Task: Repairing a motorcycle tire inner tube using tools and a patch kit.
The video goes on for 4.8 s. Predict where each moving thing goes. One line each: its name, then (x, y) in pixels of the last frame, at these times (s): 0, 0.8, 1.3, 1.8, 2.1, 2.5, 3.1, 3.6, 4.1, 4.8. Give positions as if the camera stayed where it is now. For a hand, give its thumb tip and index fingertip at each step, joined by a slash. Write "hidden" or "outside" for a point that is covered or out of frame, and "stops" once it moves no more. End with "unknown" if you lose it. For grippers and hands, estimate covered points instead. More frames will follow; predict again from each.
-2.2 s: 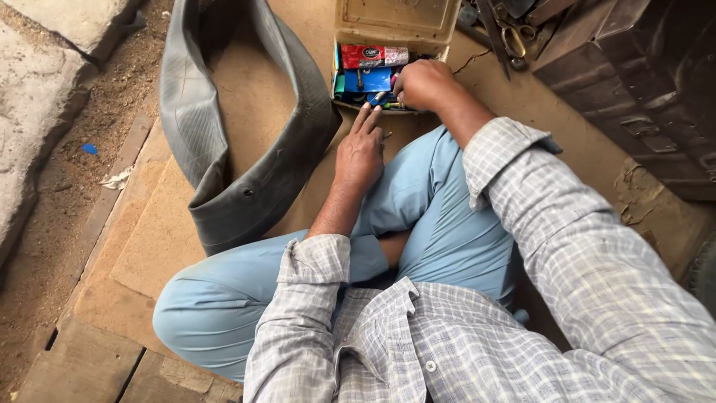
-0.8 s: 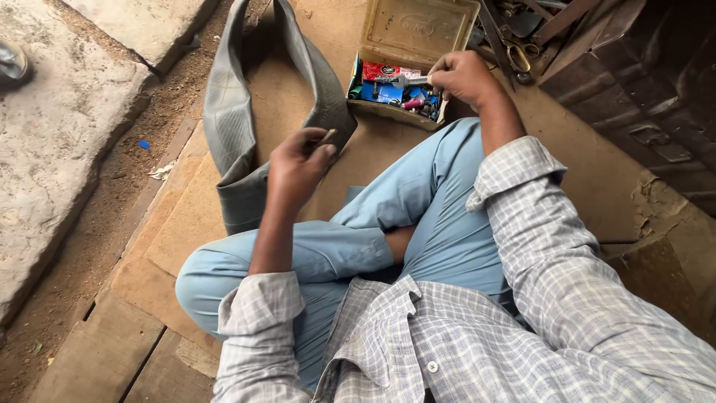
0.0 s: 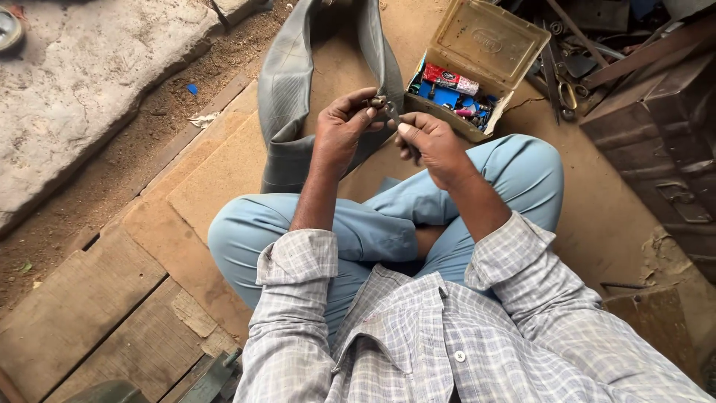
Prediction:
small open-ended wrench: (398, 122) (400, 136) (394, 141) (393, 145) (392, 144) (395, 140) (589, 85) (585, 85) (591, 84) (598, 84)
small metal valve stem: (378, 102) (387, 104) (385, 107) (388, 111) (387, 110) (383, 110) (363, 108) (372, 117) (374, 114) (377, 107)
long flat rasp file: (550, 81) (550, 81) (550, 81) (550, 81) (550, 81) (550, 81) (550, 81) (550, 81) (573, 53) (589, 90)
left hand: (372, 109)/(374, 90) (378, 109)/(385, 96) (374, 105)/(378, 106) (374, 108)/(372, 118) (375, 106)/(374, 118) (369, 107)/(375, 114) (353, 102)/(365, 112) (364, 111)/(375, 122) (368, 106)/(379, 119) (369, 102)/(380, 114)
right hand: (403, 125)/(392, 127) (398, 122)/(387, 126) (394, 127)/(382, 132) (393, 131)/(383, 137) (392, 129)/(383, 135) (390, 127)/(384, 135) (580, 70)/(580, 77) (570, 83)/(583, 83) (562, 90)/(587, 70) (595, 84)/(597, 83)

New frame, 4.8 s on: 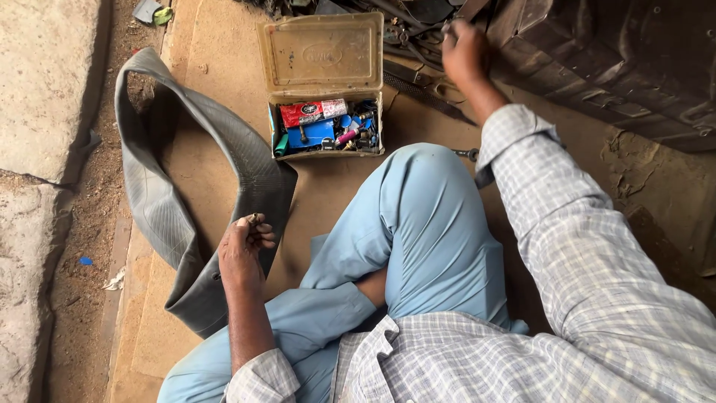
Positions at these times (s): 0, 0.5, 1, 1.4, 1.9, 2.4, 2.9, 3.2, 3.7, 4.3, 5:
translucent plastic repair kit box with hinged lid: (324, 94) (324, 94) (329, 98) (329, 126) (329, 126) (329, 126) (329, 126) (329, 126) (329, 126) (328, 125) (327, 116)
small open-ended wrench: (449, 31) (434, 32) (418, 33) (431, 40) (325, 121) (365, 61) (467, 71) (468, 72) (453, 134) (362, 98) (331, 106)
left hand: (241, 222)/(261, 220) (242, 222)/(261, 220) (243, 224)/(262, 223) (242, 226)/(261, 222) (264, 230)/(257, 219) (267, 226)/(255, 220) (259, 226)/(252, 211) (259, 225)/(254, 212) (260, 224)/(254, 212) (256, 225)/(252, 211) (254, 216)/(250, 202)
right hand: (445, 34)/(447, 31) (433, 35)/(443, 20) (410, 43)/(397, 18) (424, 45)/(415, 38) (340, 129)/(326, 122) (356, 78)/(354, 55) (460, 78)/(475, 72) (458, 80)/(460, 78) (447, 141)/(451, 136) (361, 113)/(358, 96) (336, 110)/(332, 95)

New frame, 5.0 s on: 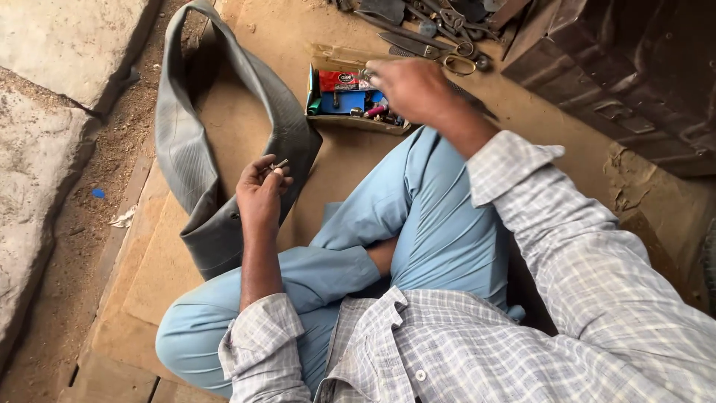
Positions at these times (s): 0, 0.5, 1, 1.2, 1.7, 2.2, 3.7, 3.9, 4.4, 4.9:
small open-ended wrench: (368, 75) (483, 9) (429, 74) (402, 105) (323, 199) (307, 221) (317, 212) (321, 208) (290, 170) (297, 192)
small metal valve stem: (280, 165) (273, 164) (258, 154) (260, 144) (240, 160) (252, 169) (258, 166) (253, 164) (217, 153) (233, 151)
dark metal pliers: hidden hidden hidden outside (289, 177) (262, 197) (272, 184) (267, 181) (240, 173) (249, 170)
left hand: (277, 170)/(274, 158) (270, 167)/(272, 154) (265, 156)/(261, 136) (259, 151)/(259, 129) (223, 163)/(238, 144) (225, 164)/(236, 140) (272, 177)/(310, 171) (259, 172)/(299, 175) (245, 158)/(265, 165) (257, 159)/(275, 159)
right hand: (373, 79)/(370, 65) outside outside (413, 19)/(412, 24) (317, 204)/(291, 203) (301, 216)/(269, 222) (309, 192)/(294, 199) (297, 190)/(276, 195) (284, 190)/(292, 170) (279, 228)/(289, 180)

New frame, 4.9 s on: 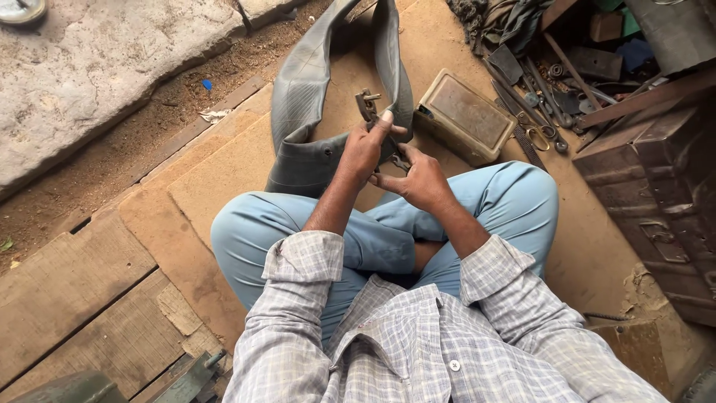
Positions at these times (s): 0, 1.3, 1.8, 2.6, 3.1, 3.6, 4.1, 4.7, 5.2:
small open-ended wrench: (401, 162) (426, 120) (426, 121) (441, 131) (456, 133) (452, 139) (433, 157) (461, 119) (438, 152)
small metal valve stem: (371, 97) (407, 95) (419, 103) (429, 120) (445, 128) (427, 116) (428, 122) (435, 119) (425, 115)
dark metal pliers: (371, 121) (397, 121) (404, 126) (411, 141) (424, 148) (410, 135) (411, 139) (411, 144) (407, 133)
left hand: (389, 115)/(395, 126) (401, 141)/(416, 152) (405, 151)/(418, 160) (412, 163)/(419, 174) (420, 171)/(425, 186) (410, 158)/(419, 171) (411, 162)/(421, 174) (411, 168)/(409, 181) (408, 158)/(418, 170)
right hand: (371, 181)/(395, 150) (430, 123)/(418, 122) (429, 125)/(420, 127) (439, 136)/(431, 131) (459, 140)/(457, 128) (455, 143)/(445, 151) (433, 140)/(421, 153) (457, 120)/(454, 114) (440, 141)/(428, 148)

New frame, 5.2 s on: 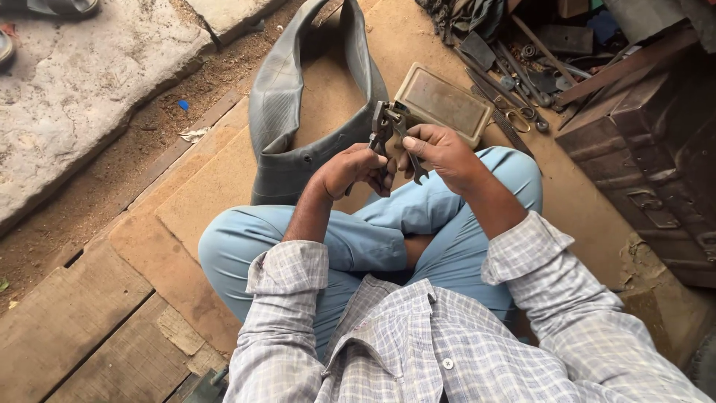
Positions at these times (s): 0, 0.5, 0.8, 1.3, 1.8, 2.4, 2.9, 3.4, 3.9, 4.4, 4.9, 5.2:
small open-ended wrench: (409, 150) (406, 151) (420, 119) (410, 152) (407, 136) (414, 134) (393, 160) (415, 121) (435, 106) (410, 122) stops
small metal valve stem: (393, 114) (396, 123) (402, 123) (393, 117) (392, 124) (401, 125) (385, 120) (395, 115) (416, 103) (385, 125) stops
dark metal pliers: (378, 134) (382, 141) (381, 146) (379, 138) (378, 142) (383, 146) (371, 140) (381, 136) (370, 136) (350, 120) stops
left hand: (381, 158)/(393, 169) (382, 164)/(394, 177) (383, 168)/(388, 181) (381, 160)/(392, 172) (379, 165)/(389, 179) (386, 169)/(386, 181) (377, 157)/(369, 170) (386, 159)/(396, 173) (380, 156)/(386, 157) (379, 132)/(381, 124) stops
right hand: (409, 138)/(400, 147) (403, 139)/(393, 147) (418, 121)/(415, 113) (409, 137)/(399, 144) (405, 137)/(398, 135) (416, 138)/(413, 128) (405, 166)/(400, 157) (399, 124)/(405, 112) (417, 110)/(415, 106) (394, 127)/(389, 126) (390, 131)/(388, 125) (392, 125)/(392, 129)

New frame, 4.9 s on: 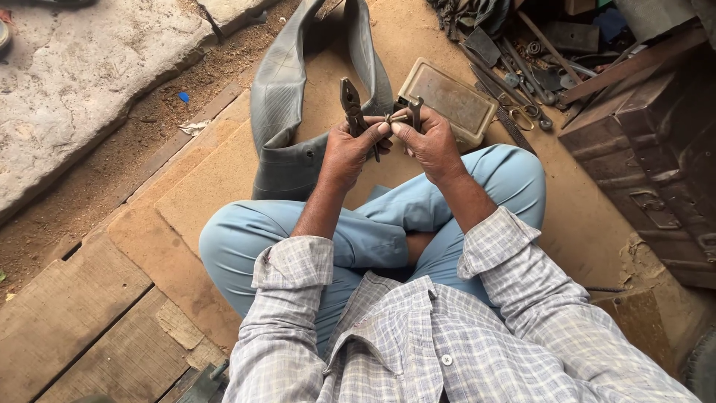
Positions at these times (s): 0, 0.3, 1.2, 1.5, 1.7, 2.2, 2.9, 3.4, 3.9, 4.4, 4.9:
small open-ended wrench: (416, 115) (413, 115) (409, 113) (411, 114) (411, 119) (408, 115) (411, 119) (406, 119) stops

